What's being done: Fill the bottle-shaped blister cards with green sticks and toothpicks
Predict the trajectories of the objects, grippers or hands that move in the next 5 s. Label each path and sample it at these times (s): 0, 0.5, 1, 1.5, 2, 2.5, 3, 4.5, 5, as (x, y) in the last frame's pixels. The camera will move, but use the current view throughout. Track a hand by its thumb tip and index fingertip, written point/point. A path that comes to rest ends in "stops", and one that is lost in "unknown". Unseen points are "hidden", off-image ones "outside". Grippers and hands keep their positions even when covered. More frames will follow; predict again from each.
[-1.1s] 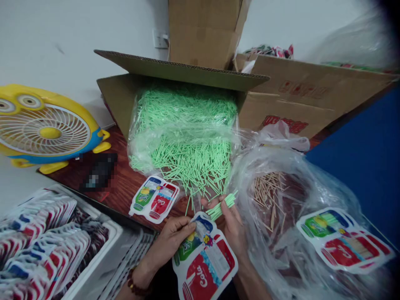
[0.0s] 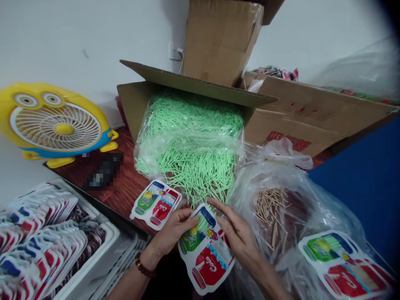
bottle-shaped cola and lime pouch: (206, 249) (206, 245) (203, 230) (207, 230) (215, 241) (212, 250) (196, 244) (229, 258) (239, 270)
bunch of green sticks: (203, 223) (202, 224) (199, 214) (200, 214) hidden hidden hidden hidden hidden
left hand: (200, 219)/(203, 220) (200, 217)/(203, 218) (202, 225)/(204, 218) (203, 221)/(205, 219) (207, 225)/(209, 228) (204, 234)/(206, 239) (190, 230)/(191, 237) (232, 246)/(229, 238) (251, 257)/(244, 254)
right hand: (218, 220)/(209, 203) (212, 218)/(202, 212) (211, 210)/(208, 211) (211, 215)/(211, 221) (217, 210)/(216, 209) (208, 216)/(205, 220) (196, 214)/(192, 216) (239, 235)/(240, 241) (250, 250)/(253, 256)

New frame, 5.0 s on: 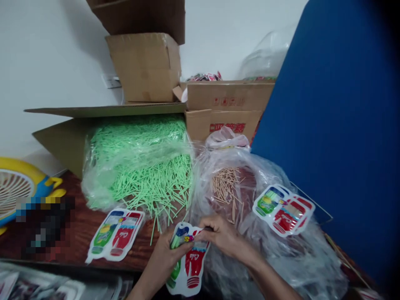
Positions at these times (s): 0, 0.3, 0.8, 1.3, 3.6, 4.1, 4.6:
bottle-shaped cola and lime pouch: (187, 259) (202, 251) (208, 246) (199, 249) (188, 249) (191, 253) (190, 254)
left hand: (195, 242)/(193, 242) (208, 240)/(205, 239) (213, 234)/(210, 237) (205, 236)/(200, 238) (193, 235)/(187, 245) (196, 238)/(191, 247) (195, 240)/(191, 249)
right hand: (196, 236)/(200, 240) (205, 230)/(212, 238) (213, 224)/(220, 231) (202, 228)/(208, 233) (218, 182)/(219, 184) (235, 193)/(233, 196) (234, 208)/(235, 206)

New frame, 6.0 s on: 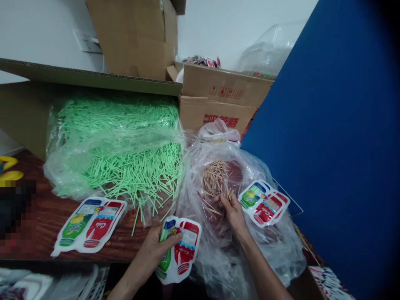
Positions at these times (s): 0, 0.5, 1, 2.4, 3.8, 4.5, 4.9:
bottle-shaped cola and lime pouch: (178, 249) (179, 249) (177, 248) (187, 240) (193, 245) (195, 245) (196, 248)
bunch of tan toothpick sticks: (227, 195) (218, 194) (214, 195) (198, 213) (216, 211) (222, 216) (221, 215)
left hand: (182, 233)/(180, 238) (185, 236)/(181, 240) (183, 234)/(180, 236) (194, 231)/(191, 229) (199, 231)/(202, 234) (201, 234)/(203, 234) (203, 238)/(205, 237)
right hand: (222, 197)/(219, 197) (218, 199)/(215, 201) (216, 198)/(212, 199) (199, 218)/(197, 225) (216, 203)/(210, 207) (221, 208)/(213, 213) (224, 207)/(212, 215)

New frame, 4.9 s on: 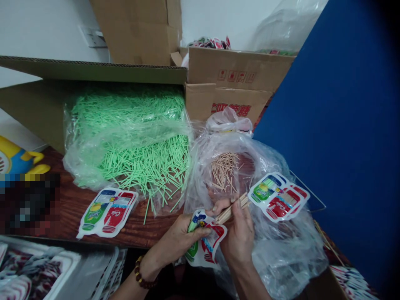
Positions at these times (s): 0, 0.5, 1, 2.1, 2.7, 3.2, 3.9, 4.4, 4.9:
bottle-shaped cola and lime pouch: (204, 240) (205, 237) (205, 224) (199, 218) (191, 211) (193, 212) (209, 210) (278, 196) (271, 197)
bunch of tan toothpick sticks: (231, 209) (230, 212) (219, 204) (210, 209) (204, 204) (211, 210) hidden hidden hidden
left hand: (212, 231)/(214, 230) (211, 228)/(214, 224) (208, 215)/(207, 216) (200, 208)/(200, 206) (191, 208)/(190, 206) (194, 216)/(194, 214) (215, 214)/(213, 217) (210, 212)/(211, 199) (91, 212)/(88, 206)
right hand: (234, 201)/(221, 209) (230, 205)/(221, 202) (227, 197)/(218, 186) (210, 213)/(207, 201) (206, 212)/(204, 206) (210, 220)/(208, 206) (231, 216)/(228, 211) (293, 193)/(292, 191) (203, 185)/(199, 184)

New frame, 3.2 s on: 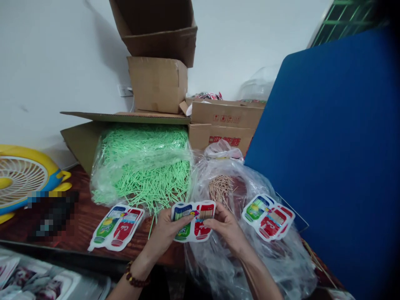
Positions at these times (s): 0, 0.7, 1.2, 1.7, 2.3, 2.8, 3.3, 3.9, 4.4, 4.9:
bottle-shaped cola and lime pouch: (193, 222) (206, 222) (267, 215) (262, 217) stops
bottle-shaped cola and lime pouch: (117, 227) (117, 227) (117, 227) (117, 227) (121, 228) (122, 227) (112, 223) (117, 226) (130, 230) (132, 232)
bunch of green sticks: hidden hidden hidden hidden hidden hidden hidden hidden (175, 189) (169, 194)
left hand: (194, 218)/(194, 218) (210, 220)/(208, 223) (206, 221)/(207, 212) (107, 224)/(103, 219) (108, 223)/(105, 218) (110, 221)/(107, 217) (104, 216)/(104, 214) (110, 221)/(110, 220) (120, 226)/(122, 223) (122, 227)/(124, 223)
right hand: (205, 220)/(204, 212) (221, 221)/(220, 218) (275, 210)/(276, 209) (202, 199)/(198, 199) (158, 198)/(162, 193) (162, 193)/(162, 195) (168, 191)/(169, 194) (176, 198)/(175, 200) (170, 191)/(169, 195) (166, 198)/(166, 200)

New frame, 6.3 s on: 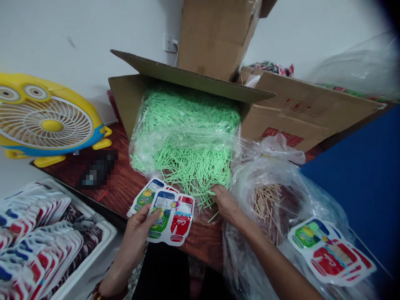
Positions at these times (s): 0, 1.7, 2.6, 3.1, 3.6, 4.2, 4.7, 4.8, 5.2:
bottle-shaped cola and lime pouch: (170, 217) hidden (209, 269) (221, 279) (222, 286) (218, 283) (212, 277) (205, 277) (209, 274)
bunch of green sticks: hidden (224, 202) (229, 207) (236, 213) (236, 217) (236, 217) (236, 214) (237, 214) (231, 218)
right hand: (214, 196)/(210, 195) (222, 198)/(220, 195) (233, 200)/(236, 194) (238, 206)/(242, 199) (239, 207)/(243, 204) (238, 206)/(241, 206) (239, 205)/(240, 204) (241, 205)/(241, 204) (234, 212)/(231, 207)

